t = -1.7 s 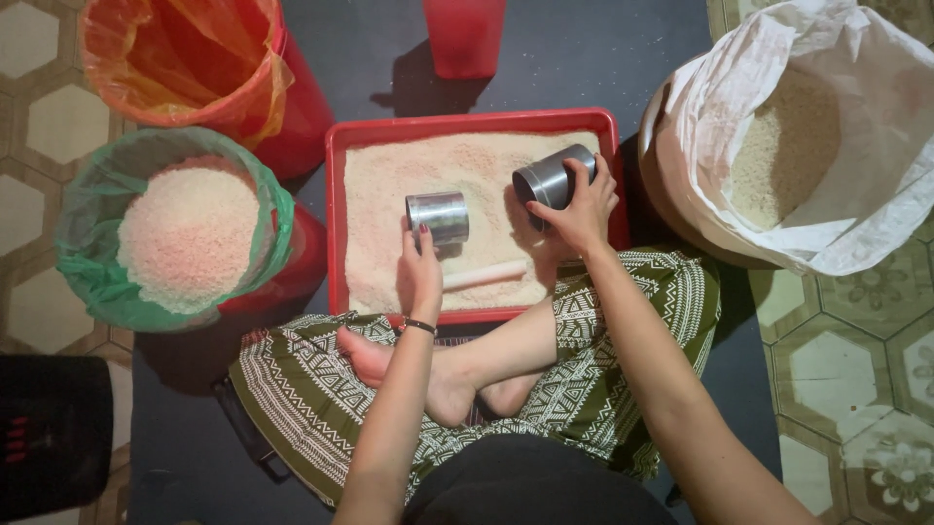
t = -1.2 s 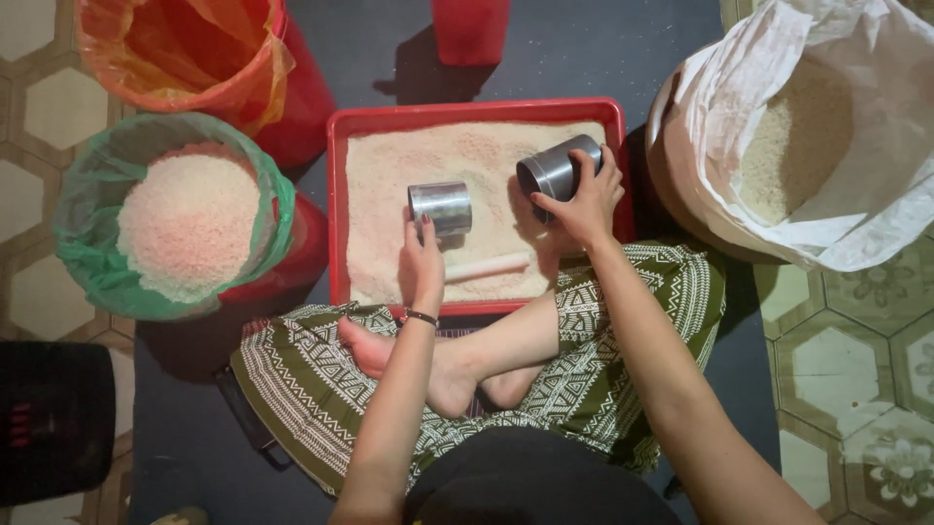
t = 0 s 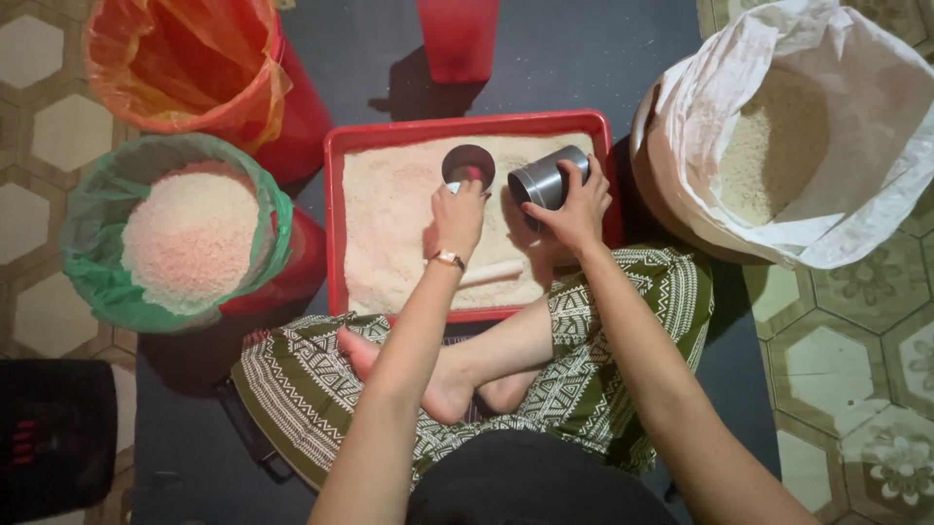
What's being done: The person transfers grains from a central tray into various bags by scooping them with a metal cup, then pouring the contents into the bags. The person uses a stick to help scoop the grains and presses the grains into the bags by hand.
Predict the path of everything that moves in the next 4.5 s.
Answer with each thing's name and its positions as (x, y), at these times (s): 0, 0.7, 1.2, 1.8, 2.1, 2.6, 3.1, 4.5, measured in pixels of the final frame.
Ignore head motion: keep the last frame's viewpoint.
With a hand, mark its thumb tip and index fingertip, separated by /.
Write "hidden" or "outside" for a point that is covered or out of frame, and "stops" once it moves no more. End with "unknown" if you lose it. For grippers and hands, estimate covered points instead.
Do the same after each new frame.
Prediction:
small shiny steel cup: (467, 169) (441, 232) (441, 234) (475, 226) stops
large dark metal cup: (549, 181) (549, 186) (521, 206) (542, 178) (508, 179) (507, 179) (549, 177) (545, 185)
white stick: (480, 274) (480, 274) (480, 274) (480, 274) (482, 274) (484, 274) (485, 275) (462, 202)
left hand: (484, 197)/(478, 194) (462, 242)/(455, 246) (466, 244)/(458, 248) (485, 256)/(483, 248) (473, 267)/(482, 246) (473, 273)/(471, 249) (491, 276)/(479, 271) (478, 206)/(476, 189)
right hand: (520, 205)/(559, 161) (522, 208)/(561, 167) (501, 236)/(527, 186) (530, 199)/(577, 160) (493, 230)/(517, 175) (501, 228)/(504, 186) (523, 206)/(563, 163) (516, 209)/(554, 170)

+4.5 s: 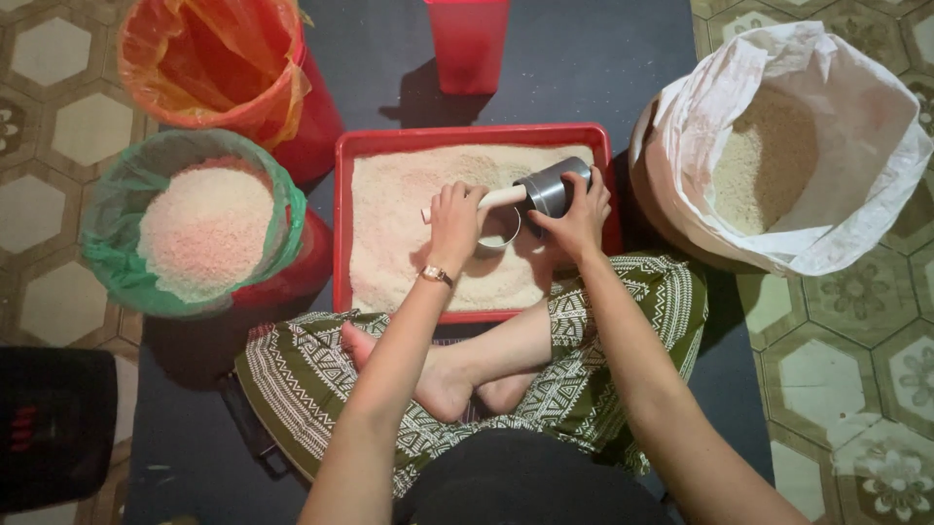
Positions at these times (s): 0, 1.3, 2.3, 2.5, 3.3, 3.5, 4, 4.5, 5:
small shiny steel cup: (496, 226) (488, 226) (216, 178) (170, 169) (62, 149) (183, 154) (417, 172) (477, 166) (406, 209)
white stick: (476, 203) (489, 270) stops
left hand: (488, 209)/(487, 192) (490, 254)/(491, 248) (183, 206)/(195, 209) (136, 211)/(142, 199) (55, 213)/(65, 200) (144, 211)/(174, 193) (412, 182)/(413, 175) (489, 185)/(485, 186) (410, 226)/(410, 220)

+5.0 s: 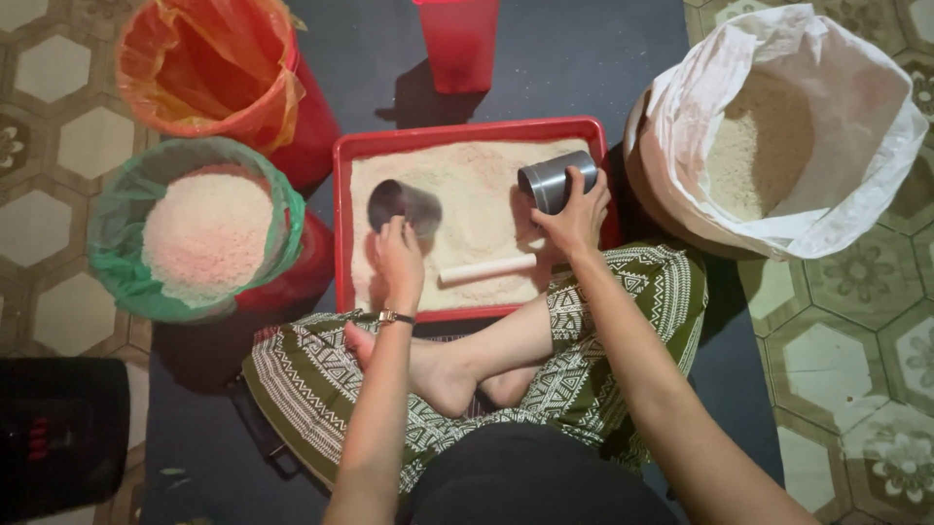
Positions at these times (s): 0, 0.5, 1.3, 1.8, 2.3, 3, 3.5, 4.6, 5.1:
small shiny steel cup: (404, 210) (473, 214) (462, 209) (460, 214) (460, 214) (460, 214) (460, 214) (447, 213) (288, 169)
large dark metal cup: (558, 182) (551, 183) (536, 174) (485, 166) (534, 189) (547, 197) stops
white stick: (487, 268) (487, 268) (487, 268) (488, 268) (488, 267) (432, 213) (457, 208) (469, 260) (469, 260)
left hand: (409, 226)/(409, 220) (485, 229)/(484, 228) (467, 236)/(470, 232) (465, 264)/(454, 234) (484, 275)/(479, 263) (433, 232)/(424, 218) (454, 221)/(449, 206) (454, 239)/(454, 237) (269, 206)/(278, 209)
right hand: (529, 211)/(568, 167) (527, 217)/(559, 169) (515, 205)/(566, 159) (479, 211)/(485, 166) (518, 232)/(538, 178) (521, 221)/(557, 180) stops

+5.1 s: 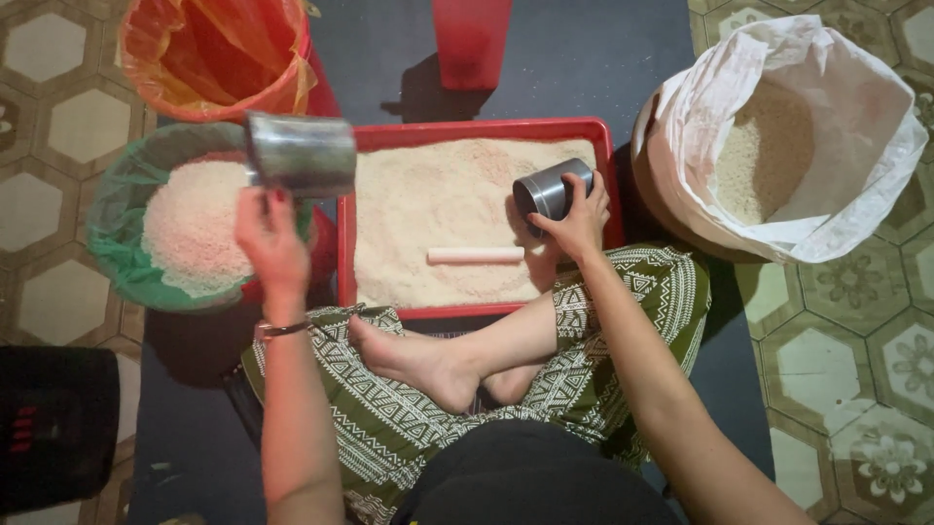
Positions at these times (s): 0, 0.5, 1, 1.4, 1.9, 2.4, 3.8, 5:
small shiny steel cup: (301, 155) (195, 163) (232, 142) (448, 201) stops
left hand: (280, 192)/(288, 195) (160, 214)/(179, 196) (193, 193)/(218, 192) (444, 218)/(445, 210) (425, 200)/(421, 180) (236, 187)/(156, 195) (278, 187)/(250, 166) (230, 189)/(189, 162)

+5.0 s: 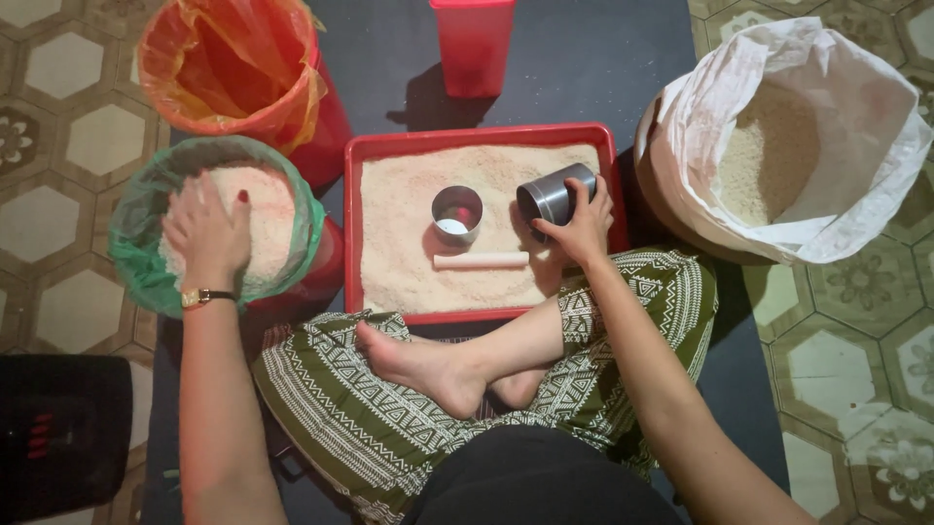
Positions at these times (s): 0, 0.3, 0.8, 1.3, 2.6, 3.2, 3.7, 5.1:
left hand: (242, 201)/(203, 175) (242, 198)/(201, 177) (220, 180)/(211, 158) (268, 191)/(248, 163) (249, 198)/(198, 182) (241, 194)/(197, 163) (230, 180)/(233, 165) (477, 239)/(465, 205)

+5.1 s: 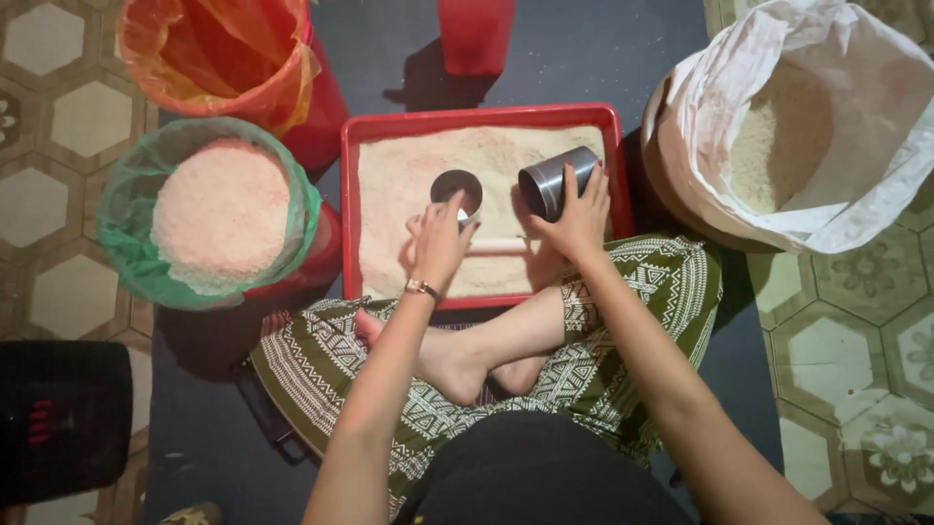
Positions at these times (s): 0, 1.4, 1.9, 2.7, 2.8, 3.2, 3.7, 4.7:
small shiny steel cup: (455, 197) (431, 200) (423, 164) (454, 211) (454, 212) (484, 204) (466, 208) (464, 211)
large dark metal cup: (559, 181) (561, 183) (561, 179) (533, 200) (539, 194) (563, 165) (546, 161) (527, 147)
left hand: (476, 224)/(463, 189) (437, 214)/(436, 208) (443, 180)/(442, 181) (467, 232)/(467, 223) (468, 230)/(469, 220) (493, 232)/(499, 227) (478, 232)/(483, 228) (478, 274)/(475, 242)
right hand: (527, 222)/(567, 162) (534, 214)/(574, 164) (530, 212)/(574, 163) (514, 221)/(555, 180) (527, 207)/(571, 176) (541, 194)/(598, 149) (519, 200)/(570, 144) (503, 199)/(543, 137)

